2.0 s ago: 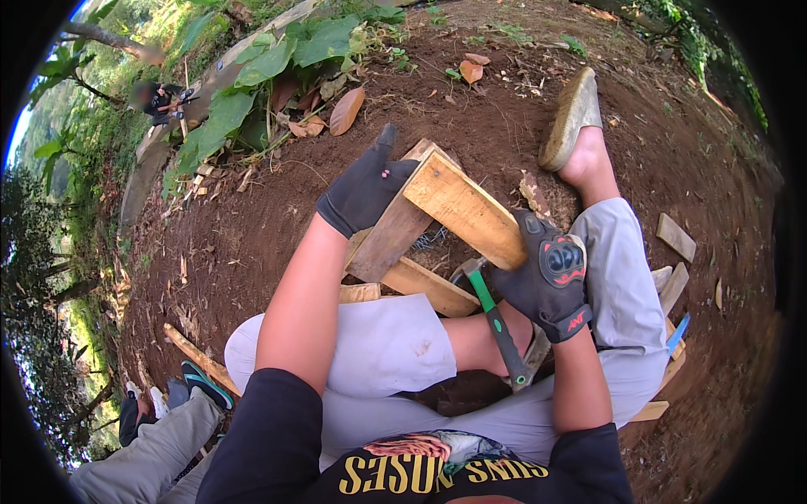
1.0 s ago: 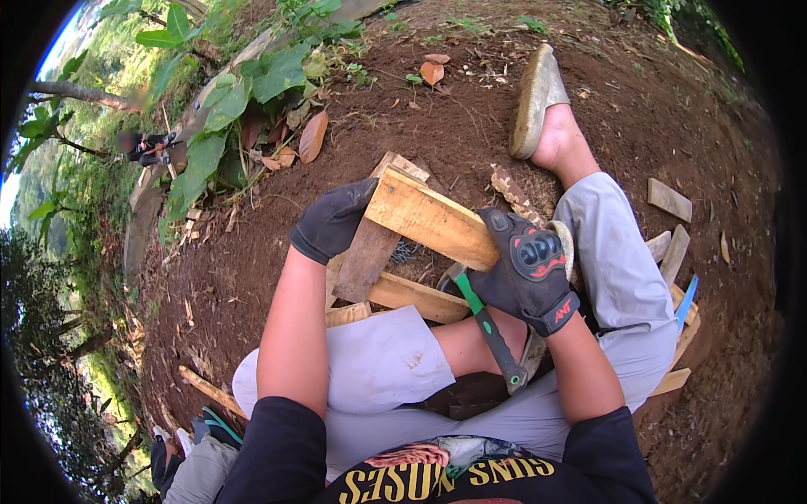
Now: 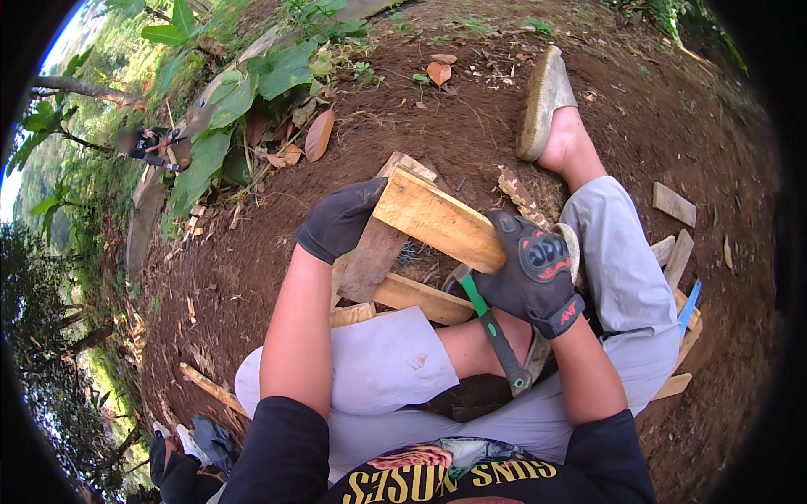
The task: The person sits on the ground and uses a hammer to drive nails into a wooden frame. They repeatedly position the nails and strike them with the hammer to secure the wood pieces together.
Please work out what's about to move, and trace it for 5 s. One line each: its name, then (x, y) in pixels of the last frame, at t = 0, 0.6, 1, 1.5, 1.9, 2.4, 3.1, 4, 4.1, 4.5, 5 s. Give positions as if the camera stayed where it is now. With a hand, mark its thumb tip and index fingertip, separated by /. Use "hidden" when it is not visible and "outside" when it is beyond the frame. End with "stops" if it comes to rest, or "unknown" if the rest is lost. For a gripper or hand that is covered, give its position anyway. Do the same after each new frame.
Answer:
short yellowish wooden plank: (443, 220) (450, 216) (451, 214) (453, 212) (457, 210) (454, 211) (451, 202) stops
left hand: (373, 203)/(397, 186) (386, 189)/(369, 140) (388, 190)/(366, 143) (388, 189)/(373, 147) (423, 194)/(420, 187) (436, 197)/(420, 184) (430, 184)/(416, 178) (443, 199)/(404, 182) (444, 201)/(402, 180) (444, 203)/(398, 176) (425, 190)/(362, 151)
right hand: (484, 266)/(491, 226) (487, 269)/(493, 220) (491, 262)/(497, 218) (487, 260)/(497, 218) (486, 259)/(496, 220) (485, 260)/(498, 224) (478, 247)/(491, 214) (476, 246)/(486, 211) stops

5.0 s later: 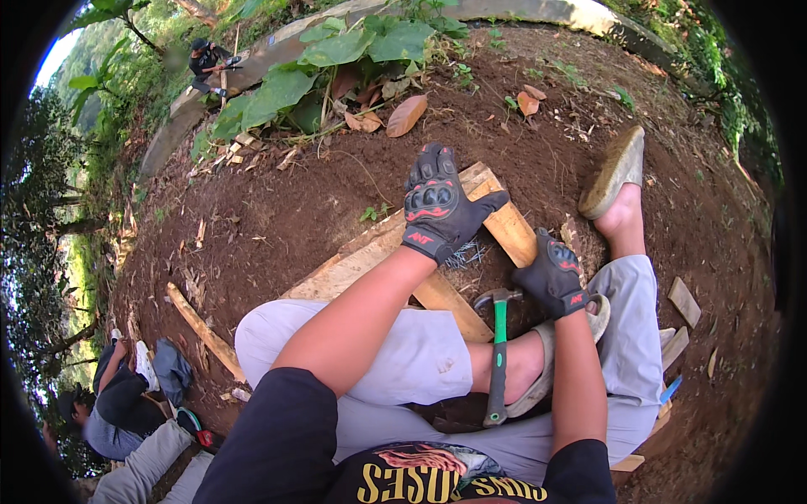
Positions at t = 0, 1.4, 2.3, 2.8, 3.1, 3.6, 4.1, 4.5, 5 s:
claw hammer with green and black handle: (499, 345) (511, 344) (526, 319) (560, 183) (540, 162) (545, 149) (526, 164) (621, 205) (575, 356)
short yellowish wooden plank: (506, 223) (530, 236) (534, 237) (528, 240) (527, 235) (530, 234) (523, 233) stops
left hand: (496, 208)/(454, 149) (541, 244)/(547, 228) (545, 245)/(550, 229) (539, 245)/(543, 235) (538, 248)/(543, 232) (541, 245)/(545, 229) (550, 228)/(555, 212) (533, 250)/(542, 232) (527, 251)/(541, 229)
right hand: (518, 275)/(535, 246) (505, 389)/(515, 366) (564, 335)/(556, 336) (653, 113)/(626, 140) (590, 99)/(577, 107) (601, 78)/(582, 55) (584, 94)/(566, 117) (710, 230)/(679, 217) (626, 384)/(617, 376)

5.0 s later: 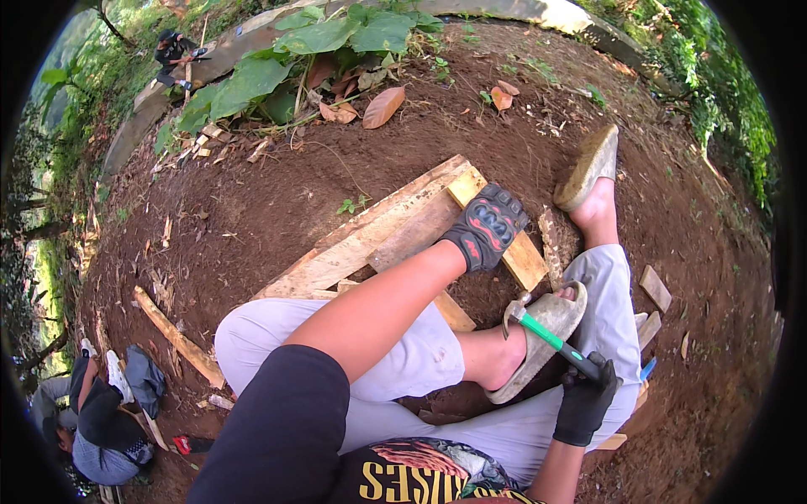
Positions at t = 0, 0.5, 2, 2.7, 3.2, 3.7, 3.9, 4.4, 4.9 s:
claw hammer with green and black handle: (555, 341) (551, 347) (528, 226) (548, 226) (542, 232) (539, 235) (539, 232) (535, 231) (537, 216)
right hand: (607, 365)/(597, 359) (571, 396)/(585, 385) (532, 275)/(540, 284) (541, 271)/(550, 278) (539, 275)/(545, 276) (514, 291)/(544, 273) (508, 292)/(546, 271) (554, 263)/(557, 274) (555, 262)/(567, 237)

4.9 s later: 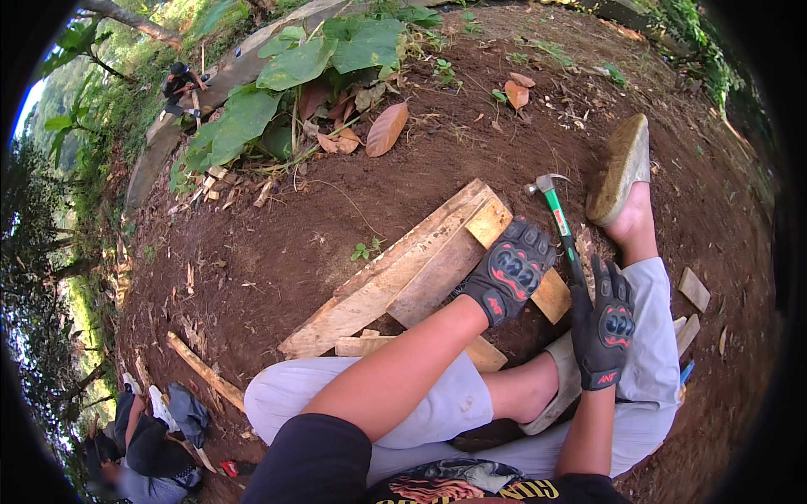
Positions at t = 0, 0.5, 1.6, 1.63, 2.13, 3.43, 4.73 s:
claw hammer with green and black handle: (565, 234) (561, 231) (533, 356) stops
left hand: (538, 269)/(546, 251) (530, 268)/(540, 250) (527, 277)/(539, 249) (527, 277)/(539, 249) (539, 271)/(545, 250) (514, 274)/(543, 244) (518, 276)/(549, 242)
right hand: (587, 287)/(599, 256) (577, 282)/(590, 255) (570, 347)/(594, 304) (562, 337)/(588, 291) (537, 307)/(559, 262) (534, 302)/(550, 261) (536, 300)/(551, 260)

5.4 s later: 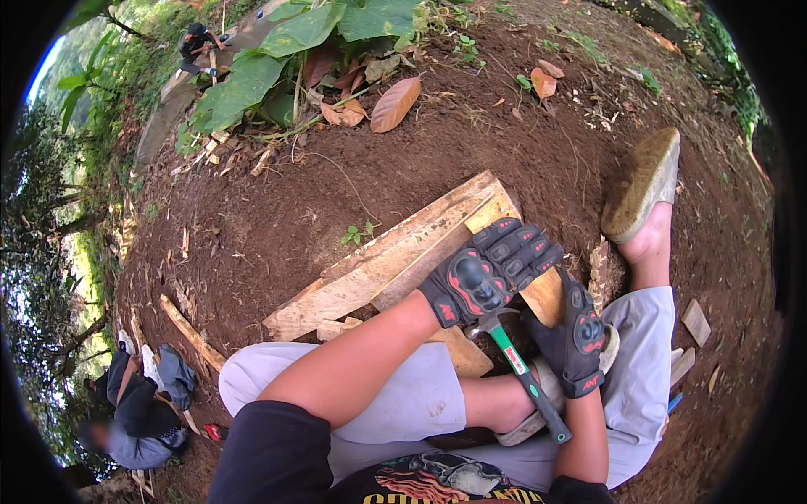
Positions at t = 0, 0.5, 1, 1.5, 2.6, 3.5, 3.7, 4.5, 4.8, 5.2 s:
short yellowish wooden plank: (520, 258) (506, 262) (505, 262) (499, 263) (501, 263) (507, 263) (512, 263) (510, 261) (502, 261) (498, 260)
left hand: (517, 282)/(553, 249) (508, 292)/(546, 265) (507, 302)/(543, 281) (504, 298)/(538, 274) (514, 304)/(553, 287) (520, 304)/(561, 284) (521, 306)/(566, 287) (526, 299)/(563, 274) (516, 301)/(553, 278) (511, 299)/(549, 271)
right hand: (533, 314)/(559, 271) (523, 319)/(553, 274) (518, 321)/(551, 275) (515, 324)/(544, 280) (514, 326)/(546, 286) (519, 324)/(545, 293) (526, 324)/(549, 294) (521, 320)/(548, 287) (517, 323)/(545, 287) (514, 320)/(540, 285)

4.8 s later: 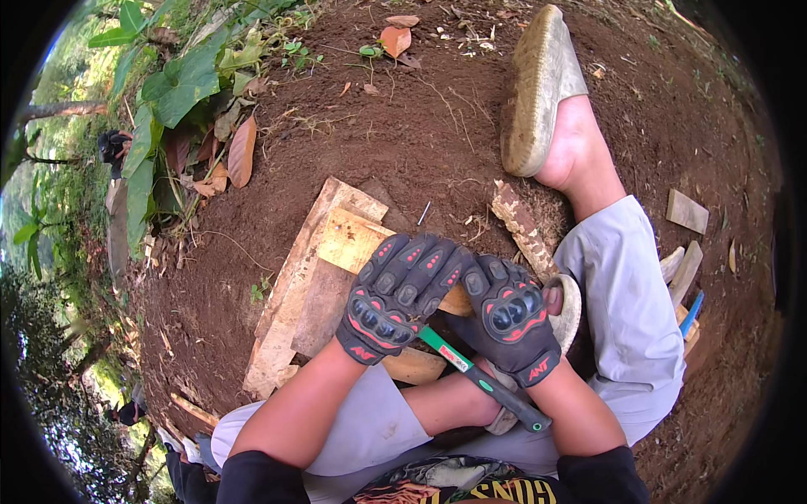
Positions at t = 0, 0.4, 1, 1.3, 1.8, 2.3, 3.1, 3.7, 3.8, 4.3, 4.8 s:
claw hammer with green and black handle: (469, 368) (469, 368) (469, 368) (463, 365) (508, 398) (481, 267) (426, 268) (448, 266) (425, 276) (489, 259) (482, 227)
short yellowish wooden plank: (395, 261) (389, 262) (420, 254) (431, 243) (429, 233) (429, 233) (430, 238) (431, 232) (434, 234) (438, 230) (423, 224)
left hand: (431, 295)/(460, 256) (426, 295)/(452, 249) (441, 273)/(465, 238) (450, 270)/(467, 229) (455, 257)/(470, 223) (458, 256)/(471, 225) (467, 266)/(470, 229) (468, 259)/(477, 220) (471, 261)/(484, 224) (462, 251)/(474, 223) (454, 246)/(463, 208)
right hand: (445, 316)/(460, 266) (437, 316)/(454, 265) (483, 336)/(511, 288) (479, 390)/(495, 363) (520, 416)/(510, 402) (467, 298)/(483, 272) (439, 308)/(444, 263) (452, 307)/(464, 288) (452, 306)/(465, 290) (455, 308)/(499, 270) (459, 289)/(498, 238)

